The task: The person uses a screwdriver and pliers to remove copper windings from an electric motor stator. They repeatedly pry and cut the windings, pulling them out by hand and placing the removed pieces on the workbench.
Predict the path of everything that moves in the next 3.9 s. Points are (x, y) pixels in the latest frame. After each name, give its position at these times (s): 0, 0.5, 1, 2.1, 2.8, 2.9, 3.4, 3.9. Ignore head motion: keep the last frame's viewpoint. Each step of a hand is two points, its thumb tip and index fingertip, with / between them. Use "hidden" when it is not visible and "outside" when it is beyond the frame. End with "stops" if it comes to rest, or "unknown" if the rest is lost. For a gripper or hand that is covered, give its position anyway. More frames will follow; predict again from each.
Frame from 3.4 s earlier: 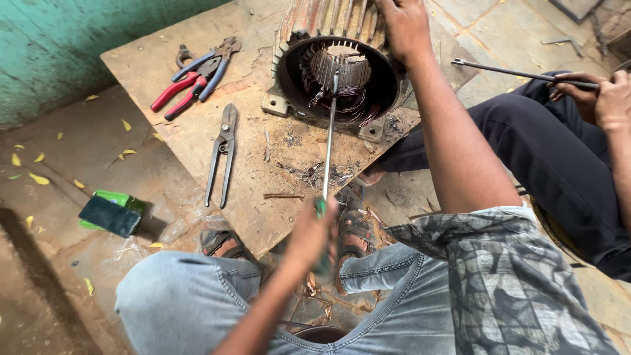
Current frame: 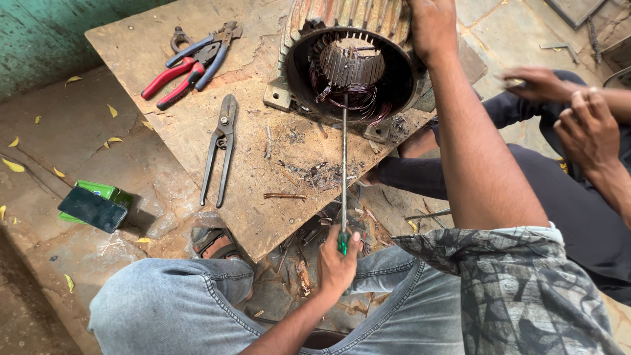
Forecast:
green-handled long screwdriver: (344, 185) (348, 195) (348, 224) (256, 152) stops
grey metal tin snips: (220, 146) (220, 146) (220, 146) (224, 129) (227, 132) (232, 132) (333, 139) (330, 138)
left hand: (358, 235)/(355, 236) (370, 225)/(361, 228) (367, 250)/(363, 258) (222, 155)/(197, 155) (218, 154)/(211, 158) (220, 151)/(211, 157) (312, 177)/(300, 167) (325, 176)/(312, 171)
right hand: (413, 5)/outside outside unknown

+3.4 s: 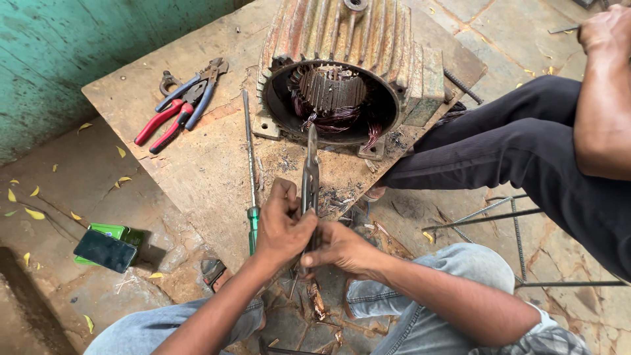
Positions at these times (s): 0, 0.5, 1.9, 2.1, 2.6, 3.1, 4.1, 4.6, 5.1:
grey metal tin snips: (311, 182) (313, 176) (330, 165) (329, 158) (325, 151) (330, 143) (328, 141) (330, 147) (289, 177)
left hand: (307, 209)/(293, 201) (323, 206)/(310, 200) (336, 172)/(325, 176) (326, 158)/(322, 170) (334, 151)/(346, 164) (336, 151)/(347, 161) (340, 150)/(343, 160) (352, 157)/(340, 174) (304, 179)/(301, 195)
right hand: (304, 262)/(298, 242) (314, 255)/(328, 238) (327, 217)/(354, 224) (325, 211)/(349, 213) (332, 201)/(333, 197) (329, 212)/(297, 197) (336, 170)/(296, 191) (343, 168)/(331, 204) (347, 138)/(350, 130)

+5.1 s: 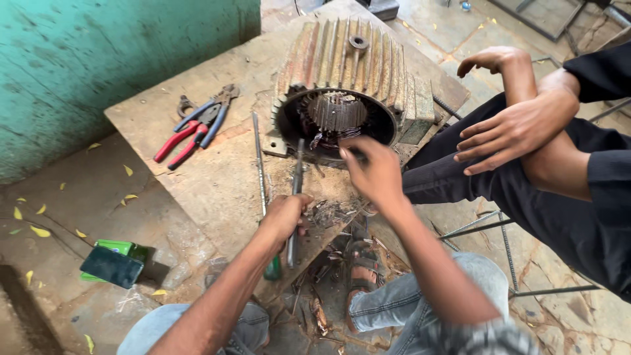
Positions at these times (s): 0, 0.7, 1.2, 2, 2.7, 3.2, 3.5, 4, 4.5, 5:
green-handled long screwdriver: (263, 199) (263, 199) (263, 199) (263, 199) (263, 199) (263, 199) (263, 199) (271, 204) (275, 217) (344, 257)
grey metal tin snips: (297, 192) (251, 190) (243, 197) (234, 191) (236, 202) (238, 202) (232, 205) stops
left hand: (309, 195)/(307, 209) (261, 184)/(264, 198) (255, 190)/(258, 202) (234, 212)/(221, 213) (237, 210)/(224, 208) (231, 206)/(219, 205) (275, 223)/(250, 236) (278, 226)/(263, 225) (289, 229)/(276, 246) (352, 307)/(338, 304)
right hand: (345, 157)/(347, 151) (349, 179)/(364, 165) (351, 173)/(357, 166) (337, 164)/(339, 145) (311, 154)/(316, 146) (332, 149)/(332, 148) (337, 150)/(333, 145) (351, 203)/(352, 181) (406, 169)/(416, 155) (359, 62)/(376, 26)

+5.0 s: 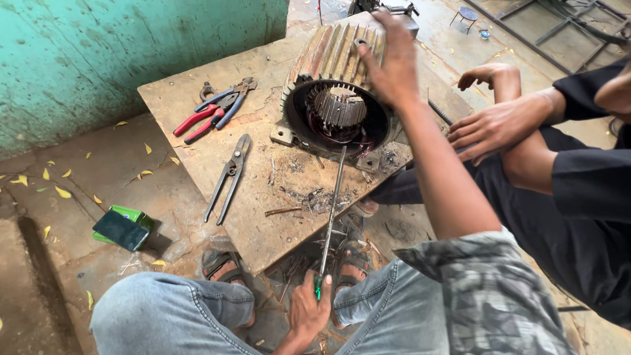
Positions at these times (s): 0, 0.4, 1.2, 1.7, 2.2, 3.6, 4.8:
green-handled long screwdriver: (328, 232) (342, 217) (359, 213) (368, 204) (386, 206) (357, 211) (361, 218)
left hand: (329, 277)/(317, 276) (345, 252)/(336, 252) (365, 245)/(358, 248) (385, 242)/(380, 251) (408, 225)/(405, 230) (361, 247)/(353, 251) (364, 240)/(375, 257)
right hand: (363, 44)/(382, 14) (362, 43)/(370, 22) (363, 45)/(370, 23) (360, 45)/(367, 24) (362, 43)/(367, 21) (369, 44)/(376, 39) (362, 42)/(370, 25)

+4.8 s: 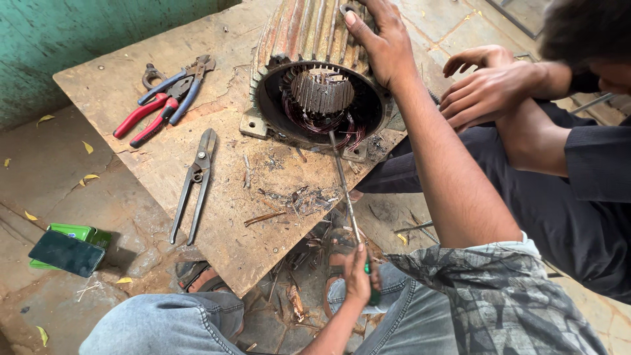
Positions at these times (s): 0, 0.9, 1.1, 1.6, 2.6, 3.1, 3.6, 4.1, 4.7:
green-handled long screwdriver: (353, 219) (321, 200) (332, 215) (341, 238) (317, 210) (277, 172) (229, 277) (256, 185) (256, 185)
grey metal tin snips: (196, 181) (196, 181) (196, 181) (196, 181) (196, 181) (196, 181) (196, 181) (196, 181) (190, 193)
left hand: (359, 244)/(371, 258) (322, 210)/(331, 212) (340, 234)/(343, 238) (353, 275)/(358, 273) (319, 239)/(329, 238) (272, 174)/(287, 186) (245, 302)/(226, 290) (243, 213)/(211, 188) (200, 207)/(184, 197)
right hand: (351, 19)/outside (350, 20)/outside (350, 18)/outside (351, 19)/outside (348, 21)/outside (346, 23)/outside (345, 17)/outside (341, 18)/outside (305, 138)/(312, 117)

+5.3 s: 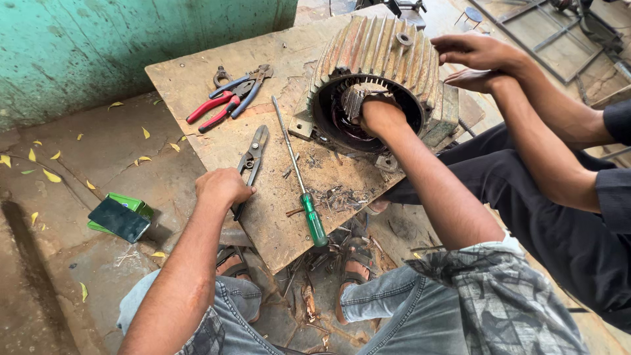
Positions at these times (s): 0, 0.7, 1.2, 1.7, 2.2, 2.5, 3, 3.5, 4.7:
grey metal tin snips: (247, 168) (246, 165) (249, 166) (244, 168) (247, 163) (255, 162) (253, 162) (252, 164) (334, 185)
left hand: (255, 192)/(234, 188) (249, 188)/(231, 184) (245, 182)/(235, 178) (246, 182)/(235, 177) (248, 181)/(233, 179) (250, 180)/(232, 177) (250, 179)/(230, 178) (248, 181)/(233, 179) (333, 204)/(327, 212)
right hand: (354, 122)/(373, 120) (363, 115)/(369, 111) (368, 132)/(360, 121) (345, 122)/(365, 136) (352, 121)/(366, 121) (352, 126)/(372, 119) (358, 121)/(375, 116) (368, 131)/(371, 120) (325, 252)/(323, 243)

